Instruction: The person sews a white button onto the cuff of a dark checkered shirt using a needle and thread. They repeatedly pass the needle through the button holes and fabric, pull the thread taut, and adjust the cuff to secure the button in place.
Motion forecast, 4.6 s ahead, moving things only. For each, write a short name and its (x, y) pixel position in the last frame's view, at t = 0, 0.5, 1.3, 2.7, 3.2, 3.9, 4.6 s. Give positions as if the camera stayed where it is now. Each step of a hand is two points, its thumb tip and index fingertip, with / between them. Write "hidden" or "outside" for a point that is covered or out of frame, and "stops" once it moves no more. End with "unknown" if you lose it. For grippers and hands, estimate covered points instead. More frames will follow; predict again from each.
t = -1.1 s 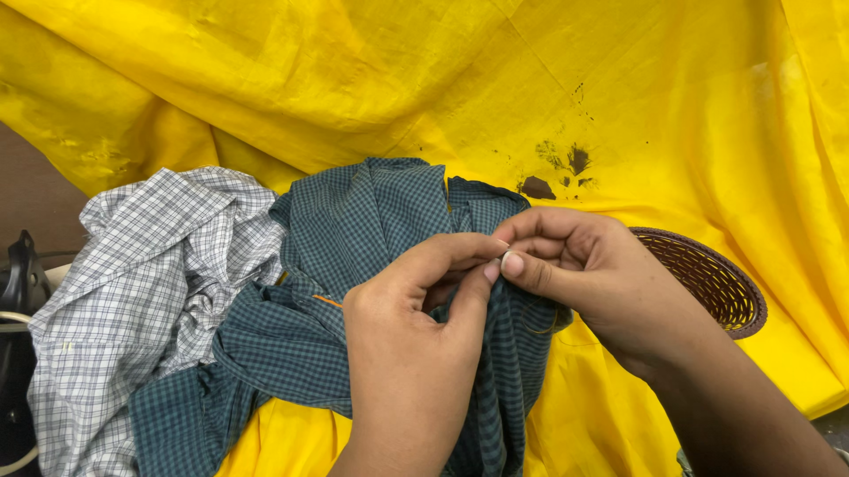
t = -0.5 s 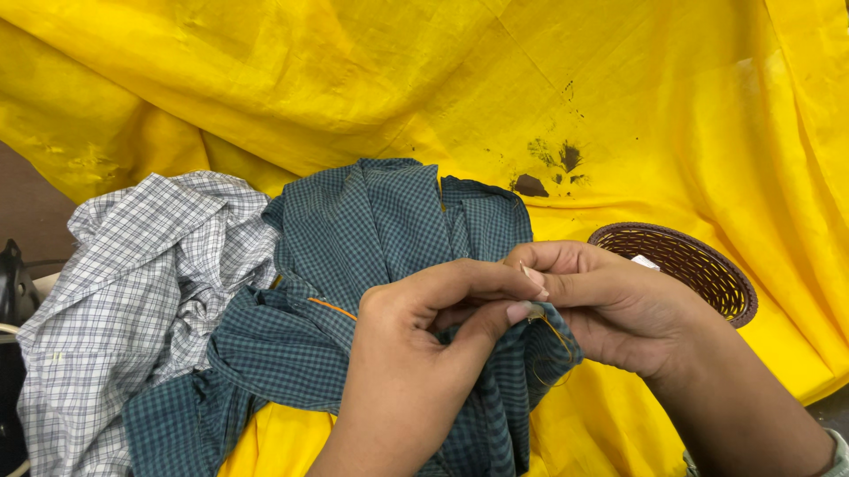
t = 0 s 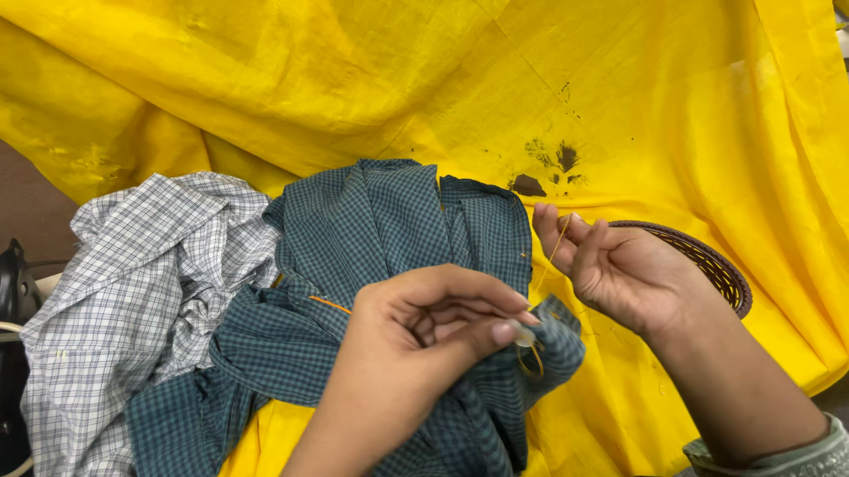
dark checkered shirt: (369, 272) (378, 299) (372, 267) (318, 312) (308, 312) (303, 310) (327, 307)
sewing needle with yellow thread: (568, 225) (577, 231) hidden (618, 152) (531, 207) (534, 203) (560, 207)
left hand: (506, 327)/(516, 303) (443, 320)/(443, 286) (470, 303)/(474, 274) (484, 212)/(485, 208) (486, 194)/(493, 204) (502, 190)/(505, 204) (541, 220)/(546, 227)
right hand: (580, 223)/(560, 216) (603, 214)/(608, 214) (497, 311)/(502, 310) (627, 177)/(633, 104) (559, 222)/(550, 195) (571, 216)/(562, 205) (580, 199)/(620, 172)

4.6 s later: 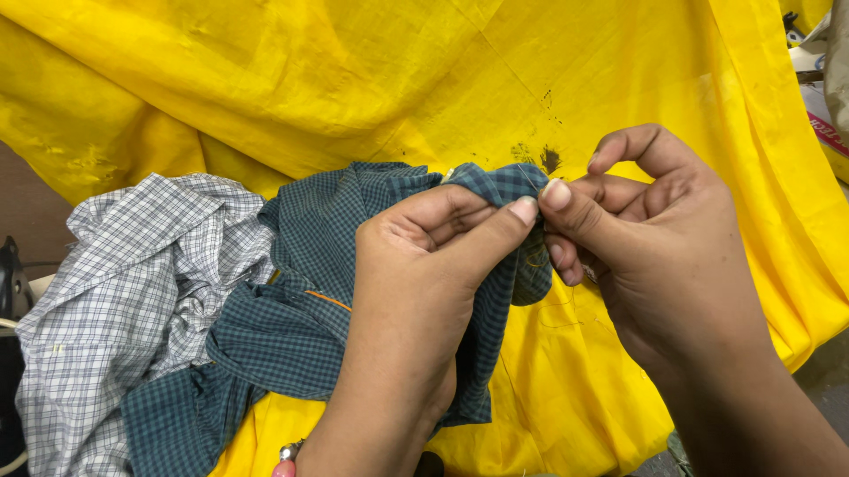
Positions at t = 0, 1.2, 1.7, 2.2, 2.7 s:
sewing needle with yellow thread: (541, 196) (510, 218) (506, 232) (504, 238) (500, 258)
left hand: (525, 204)/(530, 211) (506, 242)/(497, 251) (499, 248)/(480, 262) (487, 247)/(469, 256) (491, 262)/(474, 272)
right hand: (558, 187)/(591, 164) (516, 227)/(524, 210) (516, 237)/(527, 223) (512, 223)/(517, 227) (499, 246)/(502, 237)

